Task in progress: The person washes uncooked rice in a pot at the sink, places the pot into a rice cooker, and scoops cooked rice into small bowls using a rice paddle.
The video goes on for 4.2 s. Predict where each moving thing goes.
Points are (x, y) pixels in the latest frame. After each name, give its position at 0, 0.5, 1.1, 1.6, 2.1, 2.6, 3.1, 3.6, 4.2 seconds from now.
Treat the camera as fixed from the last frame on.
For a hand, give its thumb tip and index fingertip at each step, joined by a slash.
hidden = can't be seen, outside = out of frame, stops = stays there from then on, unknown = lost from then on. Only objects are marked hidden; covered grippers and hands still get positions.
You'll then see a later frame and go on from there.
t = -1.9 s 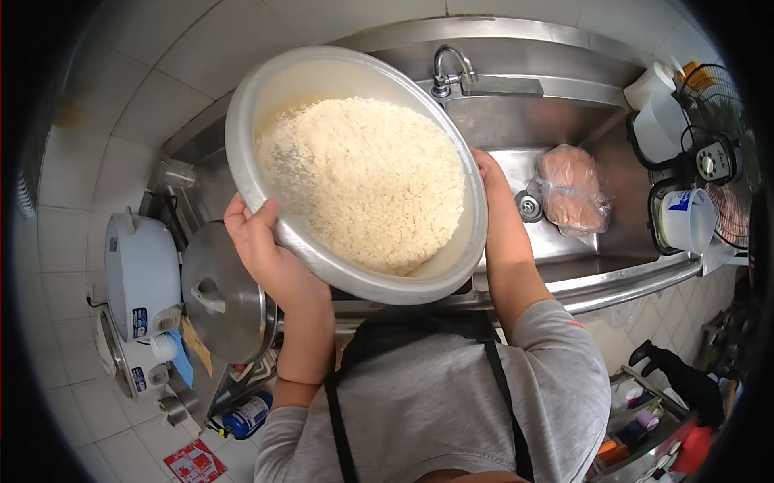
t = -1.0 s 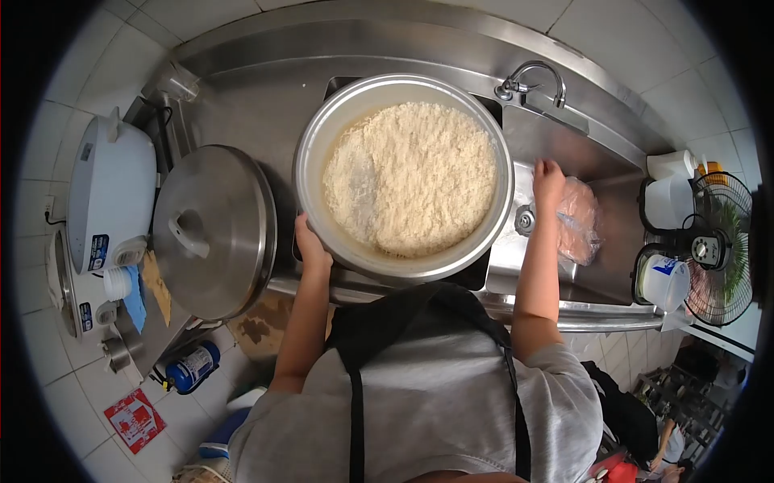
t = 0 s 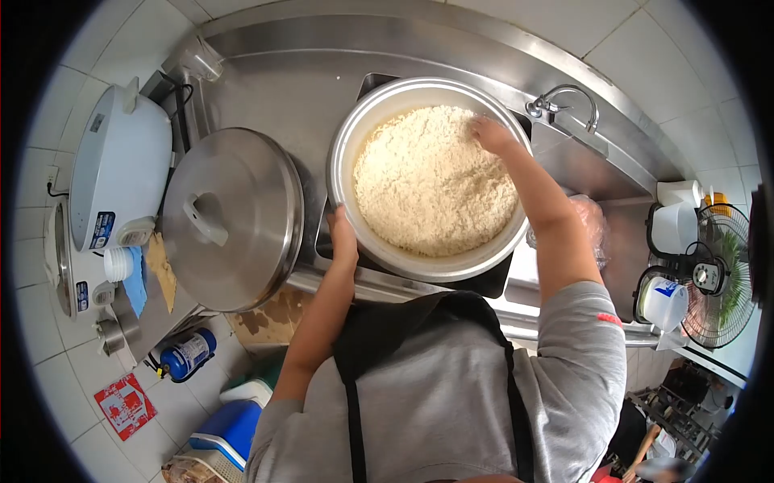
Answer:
left hand: (338, 203)/(342, 205) (342, 201)/(341, 208) (340, 237)/(317, 224) (343, 249)/(347, 243) (403, 267)/(415, 265) (537, 291)/(546, 292) (611, 325)/(614, 319) (614, 305)/(615, 300) (610, 315)/(610, 309)
right hand: (469, 134)/(469, 125) (410, 189)/(418, 180) (436, 154)/(435, 142) (458, 218)/(473, 217) (451, 182)/(453, 175) (561, 122)/(561, 111) (567, 155)/(555, 160) (575, 159)/(564, 156) (535, 152)/(536, 158)

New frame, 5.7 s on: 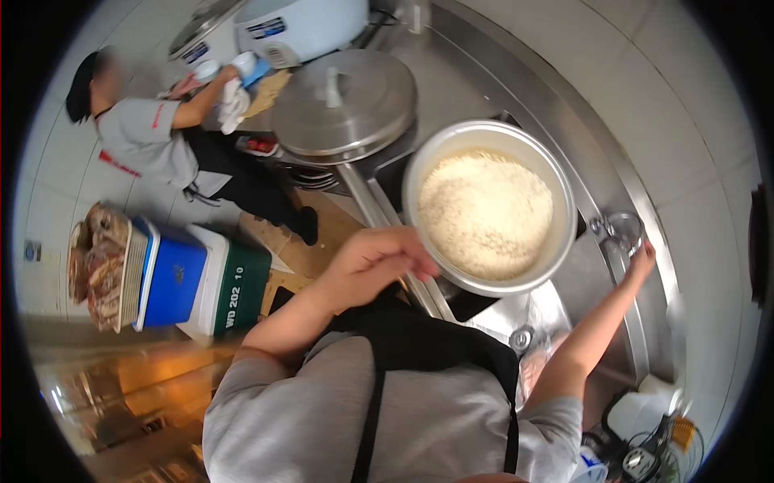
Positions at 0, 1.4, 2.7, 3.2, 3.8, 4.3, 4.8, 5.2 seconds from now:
left hand: (412, 265)/(431, 274) outside (402, 355)/(417, 340) (384, 196)/(389, 190) (423, 174)/(412, 169) (422, 172)/(411, 170) (418, 182)/(405, 170) (421, 193)/(403, 173)
right hand: (639, 240)/(641, 239) (547, 306)/(547, 307) (558, 310)/(564, 307) (576, 259)/(592, 255) (569, 247)/(571, 252) (570, 245)/(572, 252) (570, 245)/(570, 253) (619, 261)/(624, 255)

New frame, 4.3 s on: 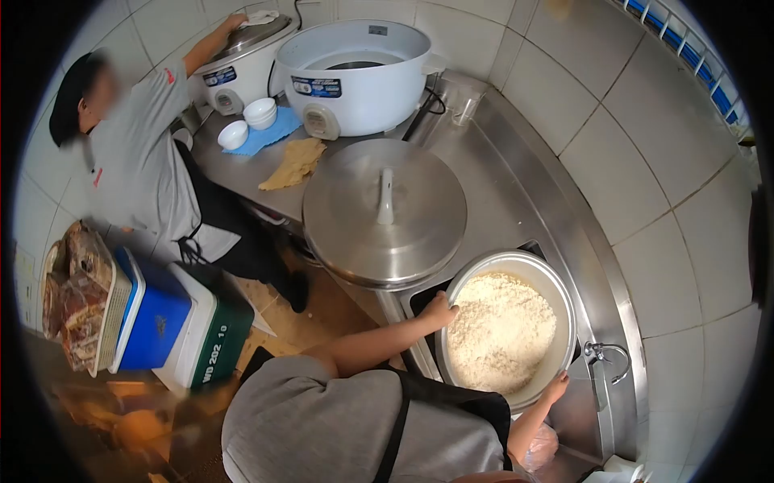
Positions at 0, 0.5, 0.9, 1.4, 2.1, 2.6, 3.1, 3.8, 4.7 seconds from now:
large metal inner pot of uncooked rice: (507, 330) (506, 343) (503, 351) (508, 345) (508, 337) (515, 334) (519, 361) (112, 350) (315, 38)
left hand: (457, 306)/(444, 298) (453, 316)/(439, 299) (454, 328)/(437, 301) (453, 322)/(439, 300) (449, 294)/(447, 299) (462, 277)/(466, 284) (454, 269)/(470, 277) (46, 209)/(52, 213) (243, 8)/(261, 11)
right hand: (566, 370)/(565, 372) (567, 370)/(564, 373) (605, 387)/(609, 380) (567, 398)/(584, 391) (562, 379)/(557, 380) (572, 381)/(557, 381) (596, 412)/(586, 392) unknown

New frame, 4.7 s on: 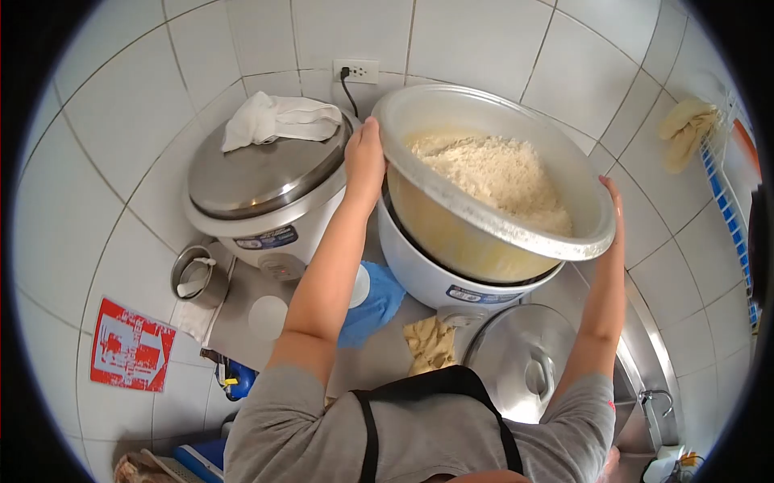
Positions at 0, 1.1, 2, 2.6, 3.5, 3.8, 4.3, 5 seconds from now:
large metal inner pot of uncooked rice: (490, 184) (481, 204) stops
white towel: (278, 120) (278, 120) (474, 382) outside outside outside (578, 451) (554, 356)
left hand: (368, 122)/(386, 129) (365, 227)/(356, 236) (476, 405)/(509, 375) outside outside outside (470, 474)/(478, 465) (263, 352)/(273, 346)
right hand: (606, 179)/(591, 183) (396, 94)/(404, 88) (542, 410)/(533, 358) unknown

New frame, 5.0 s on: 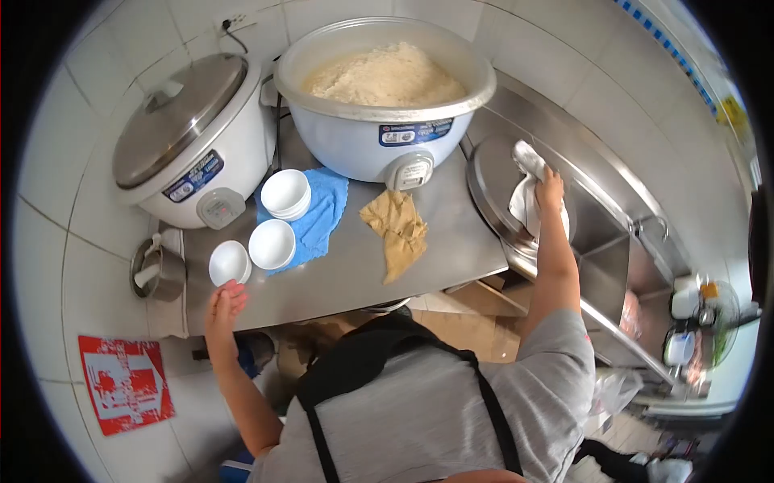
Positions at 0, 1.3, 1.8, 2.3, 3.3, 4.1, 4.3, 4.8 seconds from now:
small white bowl: (230, 263) (205, 308) (148, 344) (177, 317) (151, 389) (133, 394) (123, 357) (152, 277)
steel lid of the white rice cooker: (179, 117) (179, 117) (165, 85) (521, 70) (510, 177) (510, 177) (510, 177) hidden
white rice paddle: (154, 245) (154, 245) (154, 245) (154, 245) (154, 245) (137, 264) (138, 266) (184, 114)
left hand: (223, 292)/(233, 283) (210, 325)/(210, 309) (138, 374)/(143, 328) (157, 352)/(176, 282) (147, 428)/(138, 369) (129, 426)/(126, 383) (113, 393)/(119, 342) (126, 303)/(152, 263)
right hand: (542, 180)/(546, 163) (179, 77)/(175, 68) (154, 53)/(160, 46) (578, 45)/(573, 32) (529, 76)/(527, 65) (145, 252)/(146, 249) (153, 255)/(152, 251) (182, 96)/(185, 95)

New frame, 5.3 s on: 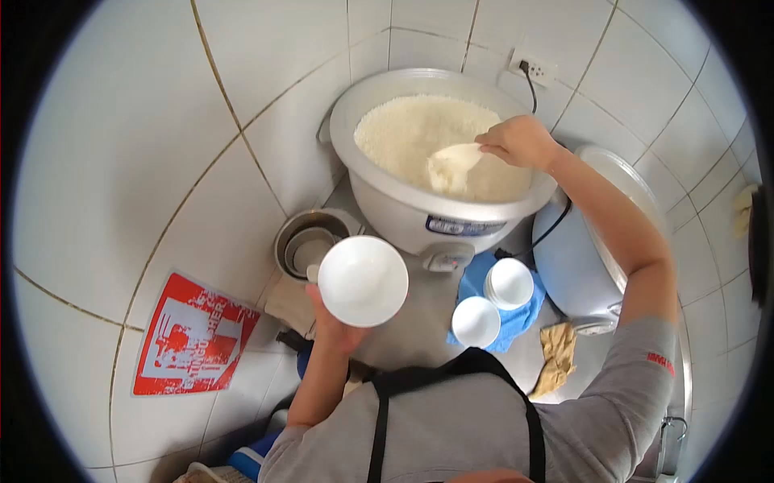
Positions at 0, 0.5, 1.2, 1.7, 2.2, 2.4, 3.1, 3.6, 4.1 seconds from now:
small white bowl: (363, 280) (347, 286) (357, 274) (357, 277) (353, 274) (360, 279) (363, 283) (340, 274) (339, 209)
white rice paddle: (457, 159) (428, 115) (481, 124) (467, 101) (483, 132) (495, 121) (488, 137) (467, 131) (463, 152)
left hand: (301, 282)/(362, 253) (286, 293)/(347, 260) (296, 277)/(360, 247) (297, 283)/(345, 255) (296, 278)/(347, 251) (297, 282)/(352, 255) (301, 285)/(357, 260) (282, 280)/(338, 246) (266, 210)/(319, 181)
right hand: (489, 140)/(483, 137) (457, 110)/(453, 112) (504, 118)/(501, 120) (488, 98)/(482, 95) (501, 113)/(496, 114) (519, 109)/(516, 112) (487, 120)/(491, 120) (487, 121)/(481, 126) (477, 146)/(473, 144)

